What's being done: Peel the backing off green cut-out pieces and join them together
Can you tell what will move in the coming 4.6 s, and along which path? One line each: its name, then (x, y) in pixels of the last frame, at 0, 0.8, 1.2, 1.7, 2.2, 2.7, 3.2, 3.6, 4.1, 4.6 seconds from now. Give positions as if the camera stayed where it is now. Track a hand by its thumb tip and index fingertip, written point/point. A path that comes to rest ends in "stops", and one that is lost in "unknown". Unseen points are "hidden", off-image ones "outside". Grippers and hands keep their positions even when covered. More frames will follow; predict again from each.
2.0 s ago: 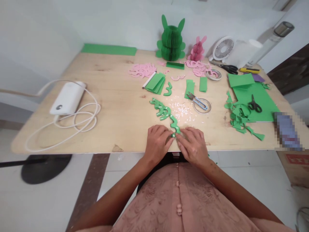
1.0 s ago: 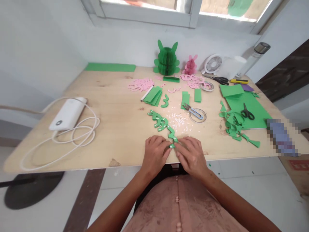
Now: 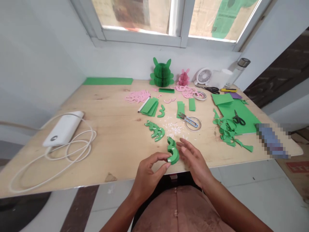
green layered paper cut-out: (173, 151) (171, 151) (171, 151) (171, 157) (177, 172) (182, 166) (181, 161) (181, 159) (183, 151) (181, 144)
left hand: (169, 164)/(171, 159) (171, 149)/(170, 147) (169, 147)/(168, 144) (167, 146)/(167, 146) (175, 154)/(174, 158) (181, 167)/(181, 166) (180, 164)/(179, 162) (180, 158)/(179, 160) (184, 165)/(181, 163) (181, 160)/(177, 153)
right hand: (182, 147)/(180, 139) (174, 157)/(178, 137) (174, 158)/(177, 139) (175, 162)/(178, 143) (176, 165)/(172, 165) (182, 159)/(179, 160) (181, 163)/(181, 163) (184, 165)/(182, 164) (185, 159)/(183, 158) (183, 154)/(182, 154)

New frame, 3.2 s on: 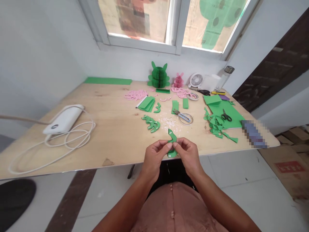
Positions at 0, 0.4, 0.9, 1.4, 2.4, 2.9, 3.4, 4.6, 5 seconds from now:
green layered paper cut-out: (172, 143) (173, 141) (174, 135) (174, 131) (174, 131) (175, 131) (174, 131) (174, 142) (172, 146)
left hand: (172, 145)/(171, 145) (172, 139)/(171, 143) (175, 146)/(173, 146) (172, 143)/(170, 139) (171, 141)/(170, 140) (171, 137)/(168, 130) (169, 135)/(167, 130) (176, 139)/(173, 131) (175, 138)/(171, 129)
right hand: (173, 144)/(172, 145) (175, 145)/(174, 146) (176, 141)/(175, 142) (174, 139)/(174, 140) (178, 137)/(174, 143) (173, 141)/(170, 142) (175, 139)/(171, 138) (176, 139)/(176, 141) (174, 141)/(175, 143)

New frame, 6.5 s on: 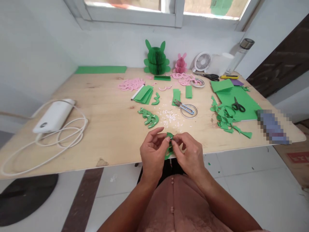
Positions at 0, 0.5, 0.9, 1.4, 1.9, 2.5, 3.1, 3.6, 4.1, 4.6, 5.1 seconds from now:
green layered paper cut-out: (169, 146) (169, 146) (168, 145) (170, 144) (170, 140) (170, 143) (169, 144) (172, 143) (168, 137) (164, 115) (164, 110)
left hand: (170, 138)/(163, 129) (170, 138)/(162, 130) (169, 137)/(162, 130) (166, 132)/(161, 127) (168, 128)/(162, 123) (167, 127)/(164, 122) (171, 129)/(168, 124) (170, 127)/(170, 122) (169, 124)/(167, 118) (166, 102)/(164, 96) (165, 99)/(162, 94)
right hand: (175, 142)/(172, 143) (174, 140)/(173, 142) (175, 139)/(173, 142) (189, 132)/(184, 130) (187, 129)/(184, 128) (185, 128)/(180, 131) (186, 130)/(182, 133) (183, 130)/(180, 133) (182, 126)/(179, 129) (178, 107)/(176, 111) (176, 99)/(173, 102)

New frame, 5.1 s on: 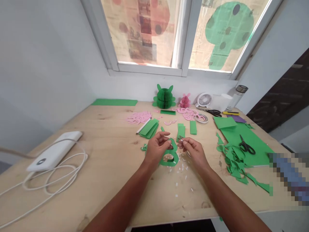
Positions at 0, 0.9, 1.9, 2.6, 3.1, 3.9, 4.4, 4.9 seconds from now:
left hand: (172, 142)/(169, 135) (172, 144)/(170, 137) (173, 146)/(172, 138) (174, 147)/(172, 138) (175, 147)/(172, 139) (176, 147)/(173, 140) (176, 148)/(173, 140) (176, 151)/(174, 139)
right hand: (183, 141)/(179, 143) (182, 145)/(178, 144) (179, 152)/(174, 151) (179, 151)/(175, 153) (178, 151)/(177, 155) (177, 150)/(181, 157) stops

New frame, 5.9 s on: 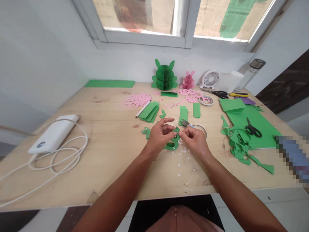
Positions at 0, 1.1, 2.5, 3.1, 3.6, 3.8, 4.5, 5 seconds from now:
right hand: (179, 133)/(183, 140) (180, 132)/(181, 133) (179, 134)/(181, 133) (179, 134)/(180, 133) (178, 134)/(180, 133) (178, 135)/(179, 133) (181, 134)/(182, 136) (181, 134)/(182, 136)

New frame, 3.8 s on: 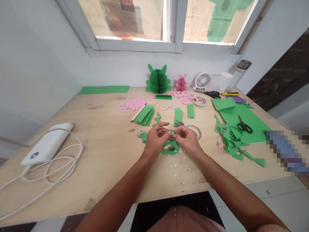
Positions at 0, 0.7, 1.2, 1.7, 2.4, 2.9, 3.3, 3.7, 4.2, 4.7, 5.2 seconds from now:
right hand: (173, 136)/(174, 134) (175, 134)/(176, 137) (175, 135)/(176, 137) (175, 135)/(176, 137) (175, 134)/(176, 137) (175, 135)/(175, 135) (176, 135)/(174, 137) (176, 135)/(176, 137) (175, 135)/(172, 134) (176, 135)/(174, 136) (179, 131)/(177, 131)

